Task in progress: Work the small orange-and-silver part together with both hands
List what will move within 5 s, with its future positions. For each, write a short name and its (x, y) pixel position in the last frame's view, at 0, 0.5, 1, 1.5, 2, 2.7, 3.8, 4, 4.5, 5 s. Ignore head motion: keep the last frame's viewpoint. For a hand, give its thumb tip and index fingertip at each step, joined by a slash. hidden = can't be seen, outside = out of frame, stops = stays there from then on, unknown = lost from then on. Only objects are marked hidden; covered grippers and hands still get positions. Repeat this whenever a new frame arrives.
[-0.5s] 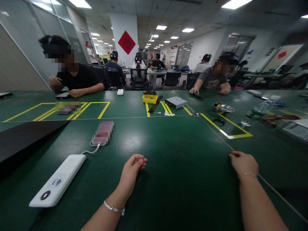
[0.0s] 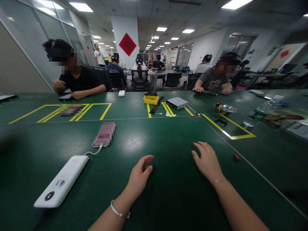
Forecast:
small orange plastic cap: (236, 157) (236, 157) (236, 157) (236, 157) (236, 157) hidden (161, 164) (162, 165) (162, 164) (158, 166)
small silver metal piece: (238, 158) (238, 158) hidden hidden hidden (153, 164) (154, 164) (155, 165) stops
left hand: (153, 167)/(153, 157) (158, 175)/(160, 160) (157, 174)/(161, 162) (157, 173)/(161, 163) (160, 178)/(158, 164) (152, 166)/(154, 164) (153, 169)/(154, 165) (153, 170)/(154, 165) (153, 168)/(157, 166) (156, 169)/(158, 169)
right hand: (194, 152)/(195, 145) (195, 150)/(195, 144) (231, 156)/(231, 153) (228, 153)/(227, 154) (174, 159)/(172, 158) (221, 152)/(221, 149) (162, 165)/(161, 161) (162, 163)/(161, 161) (163, 161)/(161, 161) (157, 163)/(158, 165)

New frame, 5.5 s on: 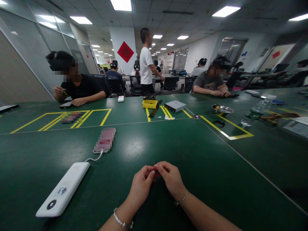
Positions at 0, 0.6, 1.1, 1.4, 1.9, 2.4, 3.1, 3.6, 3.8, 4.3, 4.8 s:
small orange plastic cap: (155, 168) (154, 167) (152, 167) (150, 167) (199, 147) (236, 156) (234, 157) (231, 154) stops
small silver metal piece: hidden hidden hidden hidden (198, 148) (238, 157) (236, 157) (233, 153) (232, 152) hidden hidden
left hand: (155, 171)/(157, 172) (155, 171)/(157, 172) (154, 171)/(156, 171) (153, 168)/(153, 171) (156, 172)/(157, 171) (154, 172)/(156, 171) (156, 177)/(157, 163) (156, 177)/(158, 167) (155, 177)/(158, 169) (155, 177)/(158, 169) (158, 175)/(161, 176)
right hand: (157, 166)/(155, 169) (158, 168)/(155, 170) (157, 169)/(154, 173) (156, 177)/(151, 167) (198, 150)/(199, 147) (231, 156)/(235, 157) (171, 164)/(167, 156) (231, 154)/(234, 155) (228, 153)/(230, 152) (227, 152)/(227, 151) (157, 183)/(151, 177)

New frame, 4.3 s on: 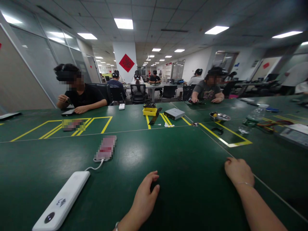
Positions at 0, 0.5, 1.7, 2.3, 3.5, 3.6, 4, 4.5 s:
small orange plastic cap: (230, 162) (229, 162) hidden hidden (161, 170) stops
small silver metal piece: hidden hidden (151, 179) (155, 177) (153, 174) (152, 173) (152, 177) (148, 170)
left hand: (156, 187)/(159, 178) (159, 184)/(163, 185) (157, 179)/(153, 178) (157, 183)/(157, 178) (153, 176)/(155, 176) (151, 175)/(154, 174) (155, 181)/(150, 179) (148, 172)/(151, 171)
right hand: (227, 160)/(227, 159) (158, 193)/(152, 187) (213, 159)/(211, 160) (160, 170)/(161, 168) (163, 171)/(163, 169) stops

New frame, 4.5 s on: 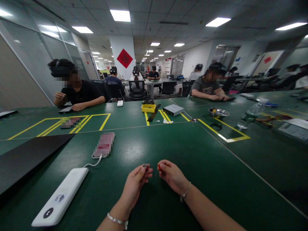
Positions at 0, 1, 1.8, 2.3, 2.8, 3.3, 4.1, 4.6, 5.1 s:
small orange plastic cap: (159, 167) (153, 172) (163, 162) (197, 159) (225, 156) (225, 156) (225, 156) (225, 156) hidden
small silver metal piece: (145, 166) (151, 173) (163, 164) (198, 160) (228, 156) (228, 156) (185, 167) (153, 174) (149, 173)
left hand: (146, 168)/(149, 166) (152, 176)/(152, 176) (154, 179)/(151, 169) (148, 172)/(147, 167) (149, 175)/(151, 167) (151, 179)/(152, 167) (152, 180)/(154, 171) (153, 181)/(155, 177) (151, 175)/(151, 179)
right hand: (161, 165)/(159, 165) (155, 170)/(154, 170) (166, 161)/(164, 159) (228, 155)/(227, 155) (181, 160)/(179, 152) (192, 152)/(194, 144) (222, 154)/(222, 152) (152, 177)/(149, 173) (217, 155)/(218, 150)

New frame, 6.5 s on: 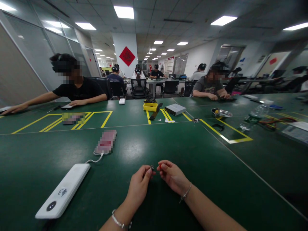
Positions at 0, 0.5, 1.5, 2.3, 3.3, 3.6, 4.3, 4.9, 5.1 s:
small orange plastic cap: (159, 166) (159, 169) (154, 170) (181, 152) (235, 158) stops
small silver metal piece: (152, 168) (154, 170) (153, 172) (179, 153) (233, 158) (233, 158) (233, 158) (221, 154) (217, 153)
left hand: (151, 170)/(154, 172) (152, 174)/(153, 172) (153, 175)/(154, 173) (150, 176)/(150, 167) (150, 176)/(153, 168) (150, 178)/(153, 166) (151, 180)/(156, 169) stops
right hand: (161, 165)/(160, 164) (161, 165)/(159, 167) (156, 169)/(152, 168) (181, 152)/(180, 151) (206, 150)/(206, 146) (155, 175)/(151, 163) (227, 154)/(235, 156) (223, 155)/(221, 154) (215, 152)/(213, 151)

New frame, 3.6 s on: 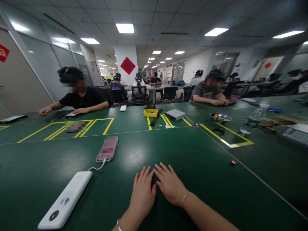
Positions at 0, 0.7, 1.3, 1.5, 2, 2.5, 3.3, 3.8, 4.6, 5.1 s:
small orange plastic cap: (232, 163) (232, 163) (232, 163) (232, 163) (232, 163) (207, 166) (157, 173) stops
small silver metal piece: (233, 162) (233, 162) (221, 158) (217, 157) (187, 164) (147, 173) (151, 172) (152, 175) (154, 174) (155, 177)
left hand: (152, 185)/(154, 172) (153, 186)/(157, 175) (153, 187)/(157, 176) (152, 186)/(156, 176) (153, 182)/(155, 179) (147, 176)/(148, 169) (150, 175)/(154, 173) (151, 179)/(153, 175) (152, 176)/(153, 174) (154, 179)/(155, 176)
right hand: (157, 182)/(152, 169) (228, 159)/(236, 161) (224, 159)/(222, 159) (215, 156)/(214, 155) (159, 176)/(156, 172) (219, 161)/(218, 158) (159, 174)/(160, 172) (161, 168)/(159, 171) (157, 171)/(157, 174) (163, 172)/(158, 174)

